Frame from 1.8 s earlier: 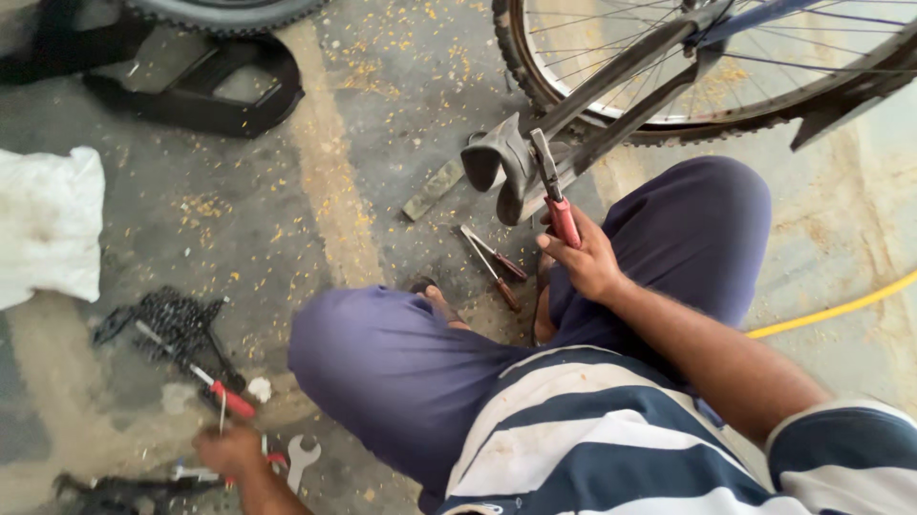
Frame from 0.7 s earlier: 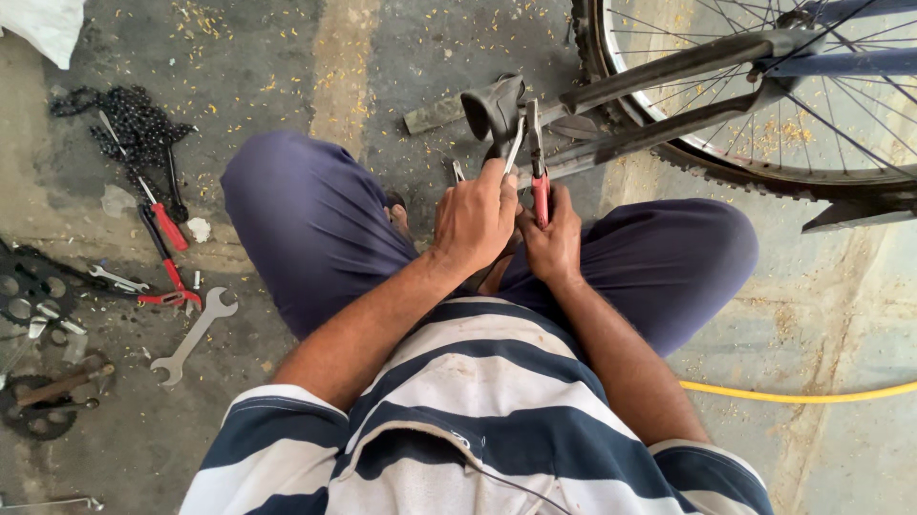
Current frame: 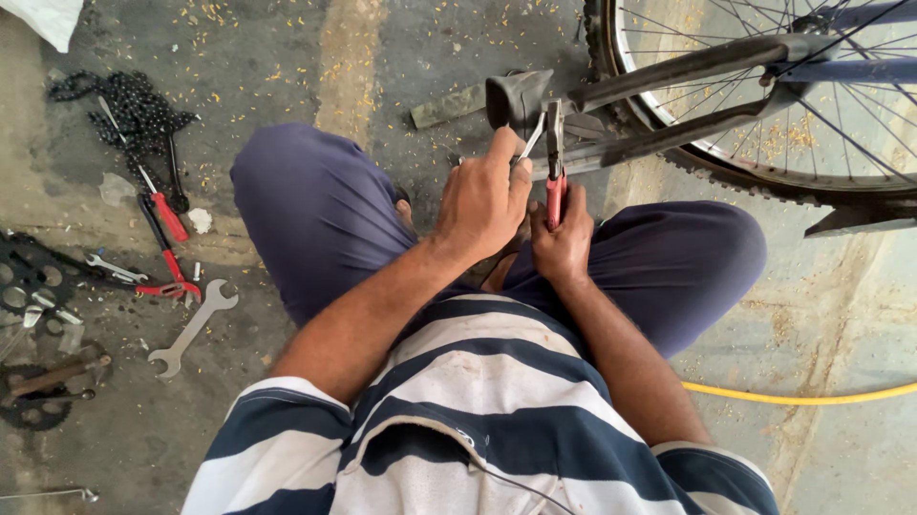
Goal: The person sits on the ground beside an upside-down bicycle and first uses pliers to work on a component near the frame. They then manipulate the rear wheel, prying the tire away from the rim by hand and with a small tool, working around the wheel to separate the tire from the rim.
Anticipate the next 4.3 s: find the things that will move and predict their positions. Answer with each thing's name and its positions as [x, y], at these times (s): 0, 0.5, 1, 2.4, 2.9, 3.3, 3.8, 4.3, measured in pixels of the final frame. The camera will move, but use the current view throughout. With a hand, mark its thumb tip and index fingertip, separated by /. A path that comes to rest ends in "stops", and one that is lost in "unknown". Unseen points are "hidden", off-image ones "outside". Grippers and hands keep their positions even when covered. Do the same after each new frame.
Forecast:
red-handled pliers: [555, 169] [554, 170] [553, 177] [541, 180] [532, 174] [533, 170] stops
small silver wrench: [530, 142] [525, 144] [539, 101] [525, 161] [516, 139] [514, 130] [520, 97] [521, 73]
left hand: [526, 162]/[517, 151] [540, 168]/[535, 139] [559, 104]/[543, 79] [538, 200]/[527, 161] [528, 204]/[517, 162] [534, 148]/[520, 112] [545, 104]/[530, 79] [541, 38]/[535, 40]
right hand: [533, 205]/[555, 197] [533, 207]/[552, 194] [539, 218]/[546, 202] [524, 226]/[537, 204] [515, 219]/[528, 194] [521, 213]/[533, 190] stops

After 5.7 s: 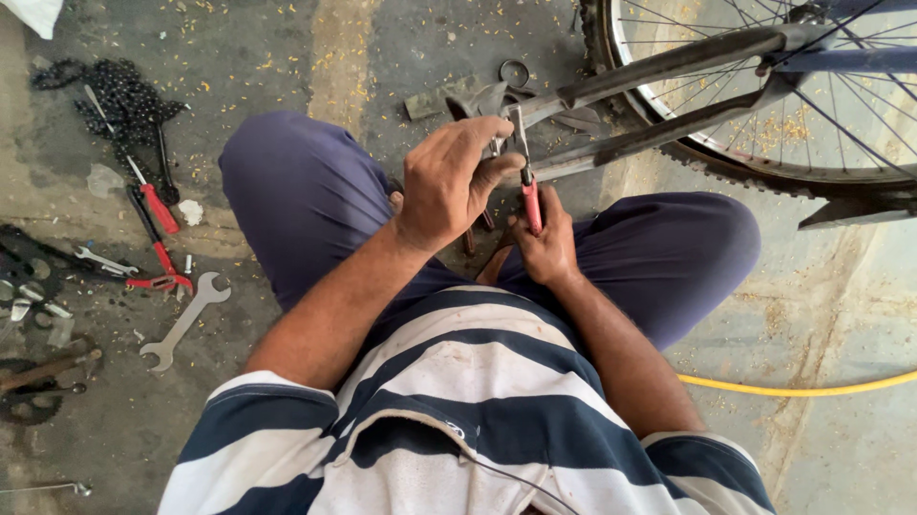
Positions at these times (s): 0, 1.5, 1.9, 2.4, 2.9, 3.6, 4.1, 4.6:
red-handled pliers: [526, 175] [525, 169] [530, 174] [532, 174] [532, 173] [531, 173] [533, 157] [544, 158]
small silver wrench: [500, 140] [512, 133] [514, 142] [507, 124] [507, 107] [503, 96] [484, 70] [490, 137]
left hand: [520, 161]/[502, 128] [535, 182]/[524, 143] [540, 167]/[521, 131] [532, 130]/[514, 109] [524, 98]/[508, 83] [507, 73]/[508, 71] [480, 71]/[484, 60] [523, 131]/[511, 133]
right hand: [512, 219]/[526, 204] [513, 215]/[524, 188] [518, 218]/[529, 201] [523, 219]/[532, 203] [524, 218]/[532, 202] [524, 218]/[532, 199] [518, 209]/[530, 185] [523, 207]/[534, 185]

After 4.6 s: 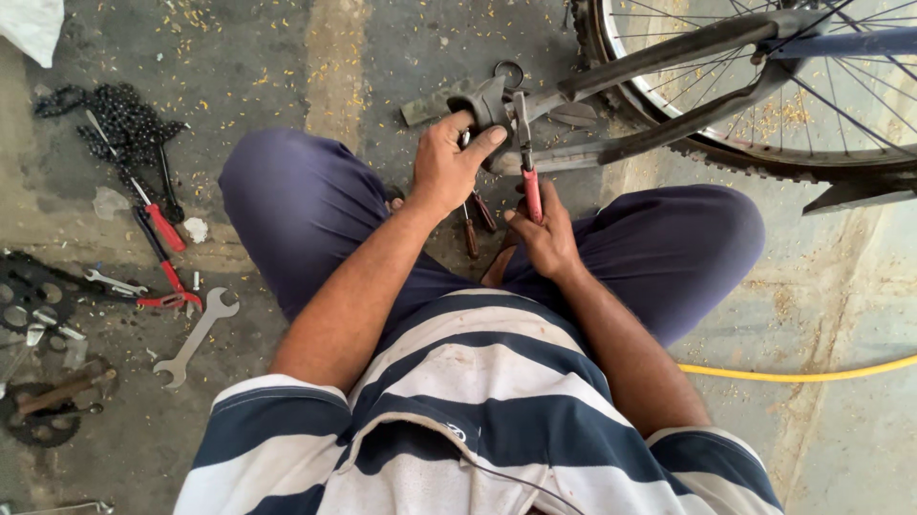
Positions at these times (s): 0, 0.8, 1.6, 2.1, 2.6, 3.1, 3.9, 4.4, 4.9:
red-handled pliers: [527, 160] [516, 182] [522, 192] [512, 185] [463, 212] [471, 185] [447, 179] stops
small silver wrench: [464, 142] [458, 143] [466, 144] [460, 166] [454, 186] [454, 186] [450, 184] [442, 160] [440, 176]
gray rubber inner tube: [563, 90] [554, 87] [555, 86] [550, 84] [551, 83] [544, 81] [557, 102] [517, 127] [471, 105]
left hand: [500, 133]/[487, 136] [478, 113]/[479, 125] [487, 112]/[486, 133] [463, 107]/[458, 108] [453, 106]/[454, 93] [430, 91]/[443, 77] [468, 137]/[489, 124] [410, 93]/[424, 87] outside
right hand: [508, 215]/[519, 190] [507, 237]/[491, 218] [524, 246]/[493, 233] [507, 244]/[493, 206] [466, 243]/[476, 244] [441, 219]/[460, 203] [493, 185]/[496, 149] [430, 208]/[440, 167] [419, 188]/[428, 175]

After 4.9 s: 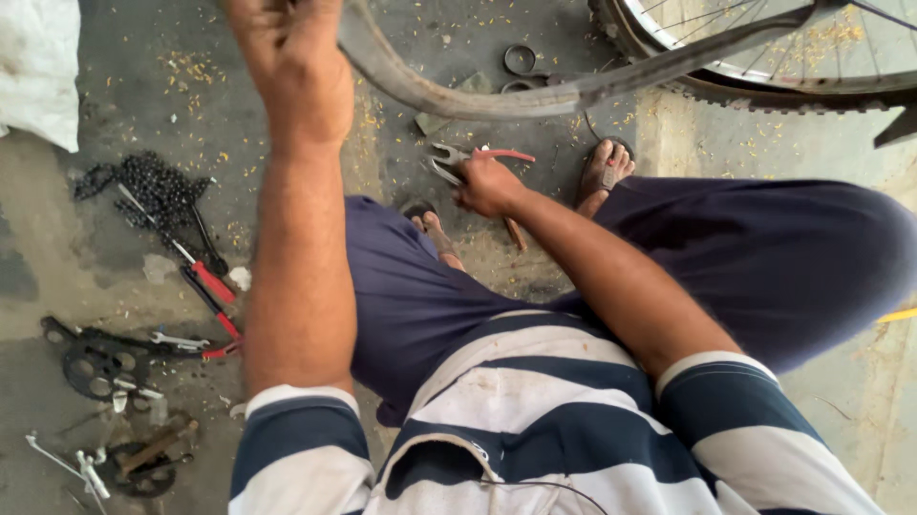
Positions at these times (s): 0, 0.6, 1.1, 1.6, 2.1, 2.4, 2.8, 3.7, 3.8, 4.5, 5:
small silver wrench: [471, 178] [472, 199] [472, 199] [472, 199] [472, 199] hidden hidden hidden hidden hidden hidden
gray rubber inner tube: [502, 104] outside outside [630, 74] [623, 130] outside outside outside stops
large metal scissors: [556, 80] [556, 80] [558, 88] [528, 143] [544, 147] stops
bicycle wheel with knobby tire: [788, 31] [788, 31] [788, 31] [788, 31] [788, 31] [788, 31] [788, 31] [788, 31] [788, 31] outside [784, 4]
left hand: outside outside outside outside [312, 95]/[299, 73] outside outside [409, 90]/[390, 52] [428, 63]/[411, 26] outside outside
right hand: [454, 196]/[459, 180] [437, 130]/[434, 104] [478, 139]/[483, 121] [545, 154]/[534, 138] [755, 60]/[789, 41] outside [800, 2]/outside outside outside [688, 100]/[691, 90] [571, 51]/[587, 49]

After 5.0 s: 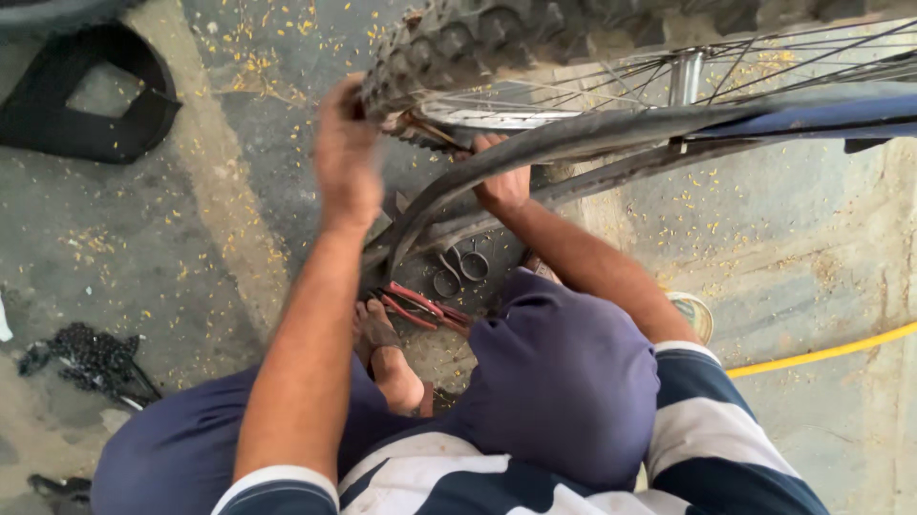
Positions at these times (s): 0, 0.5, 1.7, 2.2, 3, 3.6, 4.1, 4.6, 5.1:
bicycle wheel with knobby tire: [673, 72] [685, 94] [691, 130] [667, 155] [651, 158] [668, 166] [667, 177] [666, 173] [669, 170]
left hand: [375, 117]/[363, 80] [447, 155]/[455, 143] [443, 141]/[469, 134] [483, 182]/[490, 146] [487, 191]/[475, 154] [481, 191]/[460, 193] [491, 181]/[477, 161] [485, 183]/[477, 171] [492, 186]/[483, 167]
right hand: [454, 152]/[472, 145] [435, 173]/[453, 173] [430, 197]/[428, 178] [498, 192]/[490, 158] [472, 199]/[475, 177] [509, 233]/[511, 216] [516, 199]/[520, 175] [538, 203]/[548, 171] [553, 198]/[556, 177]

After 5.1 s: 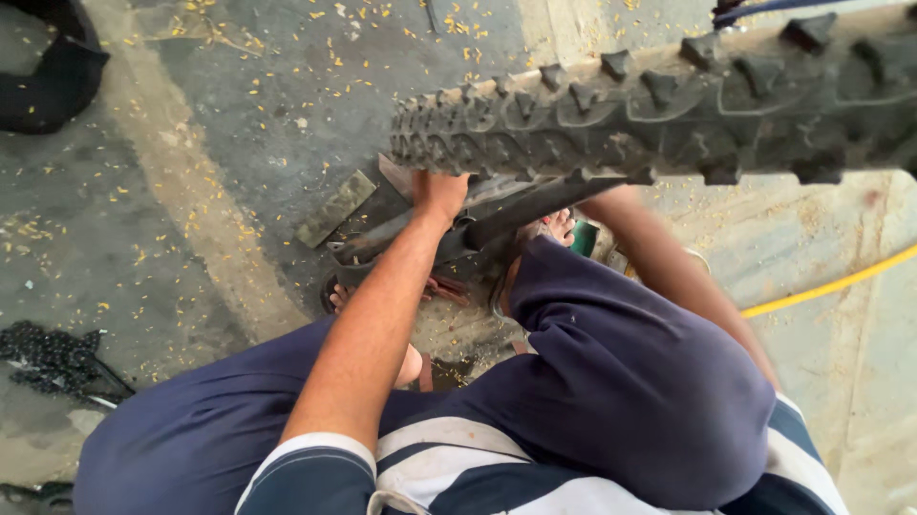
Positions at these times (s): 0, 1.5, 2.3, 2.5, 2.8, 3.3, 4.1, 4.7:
bicycle wheel with knobby tire: [673, 117] [663, 74] [654, 76] [697, 80] [758, 52] [834, 44] outside outside
left hand: [488, 141]/[477, 120] [298, 91]/[323, 67] [337, 62]/[401, 48] [418, 128]/[372, 38] [475, 89]/[416, 17] [508, 96]/[428, 27] [561, 109]/[591, 121] [262, 104]/[339, 58]
right hand: [550, 152]/[552, 129] [400, 148]/[411, 136] [464, 142]/[487, 137] [432, 151]/[448, 150] [509, 174]/[491, 115] [529, 166]/[525, 115] [563, 217]/[575, 173] [508, 207]/[528, 188]

